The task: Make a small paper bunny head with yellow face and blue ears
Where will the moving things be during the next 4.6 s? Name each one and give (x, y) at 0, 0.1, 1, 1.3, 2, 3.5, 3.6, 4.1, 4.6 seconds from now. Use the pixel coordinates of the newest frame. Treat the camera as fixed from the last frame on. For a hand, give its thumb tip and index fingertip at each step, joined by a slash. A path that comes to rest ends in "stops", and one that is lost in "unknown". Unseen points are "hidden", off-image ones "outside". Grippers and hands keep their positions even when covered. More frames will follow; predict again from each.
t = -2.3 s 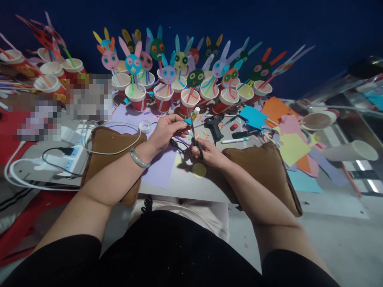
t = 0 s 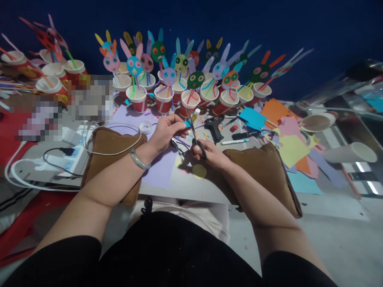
black-handled scissors: (195, 139) (195, 139) (195, 138) (205, 130) (213, 126) (196, 149) (196, 149) (196, 148) (197, 145)
small blue paper piece: (187, 124) (188, 124) (187, 123) (190, 124) (197, 138) (179, 113) (180, 113) (181, 114) (184, 115)
left hand: (188, 124)/(182, 126) (188, 124)/(182, 126) (188, 124)/(182, 125) (188, 125)/(187, 125) (200, 142)/(192, 139) (178, 112)/(178, 117) (179, 112)/(178, 117) (181, 113)/(178, 118) (187, 113)/(181, 120)
right hand: (191, 146)/(196, 155) (191, 147)/(196, 155) (188, 145)/(198, 154) (197, 137)/(200, 147) (202, 135)/(206, 139) (207, 161)/(194, 167) (207, 161)/(194, 167) (207, 160)/(194, 167) (208, 157)/(195, 165)

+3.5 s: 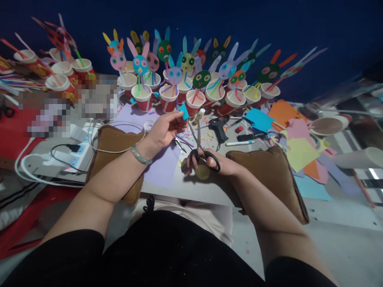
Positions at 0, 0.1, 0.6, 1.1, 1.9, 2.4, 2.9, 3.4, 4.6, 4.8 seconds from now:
black-handled scissors: (200, 149) (200, 149) (200, 148) (201, 145) (204, 142) (205, 143) (223, 129) (221, 128) (224, 127) (217, 130)
small blue paper piece: (184, 112) (184, 112) (186, 114) (189, 115) (195, 120) (194, 119) (195, 122) (202, 142) (203, 141) (201, 134)
left hand: (183, 111)/(182, 116) (183, 112)/(182, 117) (186, 113)/(183, 118) (192, 112)/(185, 119) (200, 119)/(190, 126) (199, 118)/(190, 124) (200, 122)/(192, 128) (205, 144)/(196, 145) (208, 142)/(198, 143) (206, 138)/(196, 139)
right hand: (212, 162)/(198, 168) (211, 162)/(198, 168) (212, 161)/(197, 168) (213, 158)/(198, 166) (216, 150)/(201, 162) (212, 147)/(204, 162) (213, 136)/(212, 149) (200, 139)/(205, 140) (204, 136)/(209, 141) (199, 140)/(205, 143)

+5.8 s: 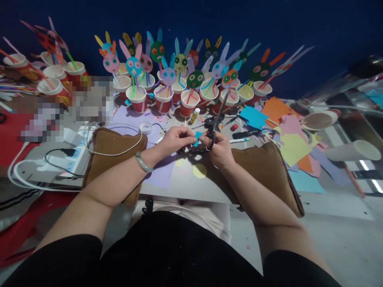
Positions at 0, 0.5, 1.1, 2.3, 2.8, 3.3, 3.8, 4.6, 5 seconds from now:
small blue paper piece: (198, 138) (199, 138) (196, 138) (197, 140) (196, 140) (197, 139) (200, 140) (196, 146) (196, 146)
left hand: (197, 139)/(192, 141) (197, 142)/(193, 143) (197, 138)/(190, 137) (199, 142)/(193, 139) (198, 141)/(193, 137) (198, 139)/(196, 135) (198, 142)/(199, 138) (204, 139)/(198, 145) (205, 146)/(198, 146)

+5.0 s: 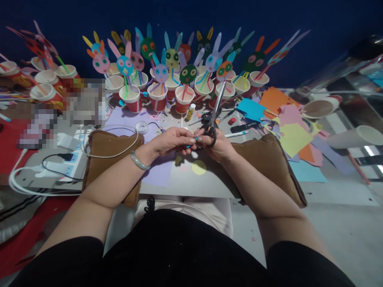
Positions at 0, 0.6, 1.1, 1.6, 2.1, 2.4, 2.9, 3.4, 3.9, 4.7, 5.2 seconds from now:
black-handled scissors: (213, 122) (214, 119) (213, 120) (216, 118) (217, 121) (216, 120) (215, 120) (212, 123) (209, 125) (206, 124) (192, 137)
small blue paper piece: (192, 143) (194, 133) (196, 132) (197, 132) (196, 135) (195, 136) (195, 136) (194, 137) (193, 137) (192, 136) (186, 126)
left hand: (200, 142)/(195, 142) (199, 136)/(193, 135) (200, 134)/(194, 135) (201, 136)/(195, 136) (202, 140)/(194, 142) (196, 142)/(191, 143) (200, 141)/(192, 148) (195, 139)/(191, 142) (193, 140)/(191, 141) (195, 135)/(190, 136) (187, 123)/(184, 125)
right hand: (194, 140)/(197, 137) (195, 133)/(196, 130) (192, 134)/(197, 132) (194, 132)/(198, 133) (195, 131)/(200, 135) (195, 131)/(199, 134) (194, 132)/(200, 135) (193, 134)/(199, 136) (191, 135)/(197, 137) (190, 137)/(199, 138) (184, 152)/(190, 146)

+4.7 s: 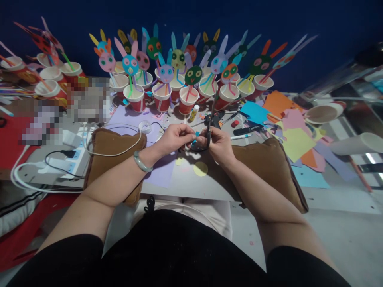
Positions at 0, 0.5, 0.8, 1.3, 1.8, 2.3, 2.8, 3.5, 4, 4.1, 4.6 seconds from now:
black-handled scissors: (210, 126) (195, 138) (195, 138) (195, 138) (195, 138) (194, 138) (195, 137) stops
small blue paper piece: (196, 137) (190, 127) stops
left hand: (199, 136)/(194, 137) (191, 124)/(188, 126) (190, 125)/(189, 127) (192, 126)/(190, 127) (191, 125)/(189, 127) (191, 124)/(188, 127) (192, 123)/(187, 127) (190, 123)/(186, 127) stops
right hand: (193, 138)/(202, 139) (187, 153)/(193, 147) (188, 153)/(193, 149) (187, 151)/(195, 150) (185, 151)/(195, 150) (185, 149)/(195, 150) (185, 147)/(194, 150) (186, 146)/(196, 149) (188, 147)/(199, 149) stops

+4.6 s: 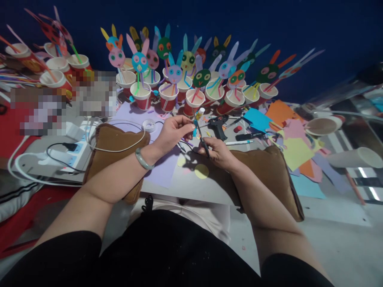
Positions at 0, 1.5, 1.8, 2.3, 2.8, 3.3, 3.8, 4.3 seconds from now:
black-handled scissors: (202, 138) (206, 140) stops
left hand: (195, 125)/(193, 127) (197, 129)/(192, 129) (198, 130)/(193, 129) (198, 131)/(193, 129) (198, 132)/(194, 130) (198, 133)/(193, 131) (199, 132)/(194, 130) (202, 131)/(193, 129)
right hand: (194, 148)/(205, 151) (200, 152)/(211, 153) (199, 154)/(211, 153) (201, 154)/(214, 152) (203, 154)/(220, 151) (201, 154)/(217, 150) (202, 154)/(218, 150) (199, 155)/(213, 151)

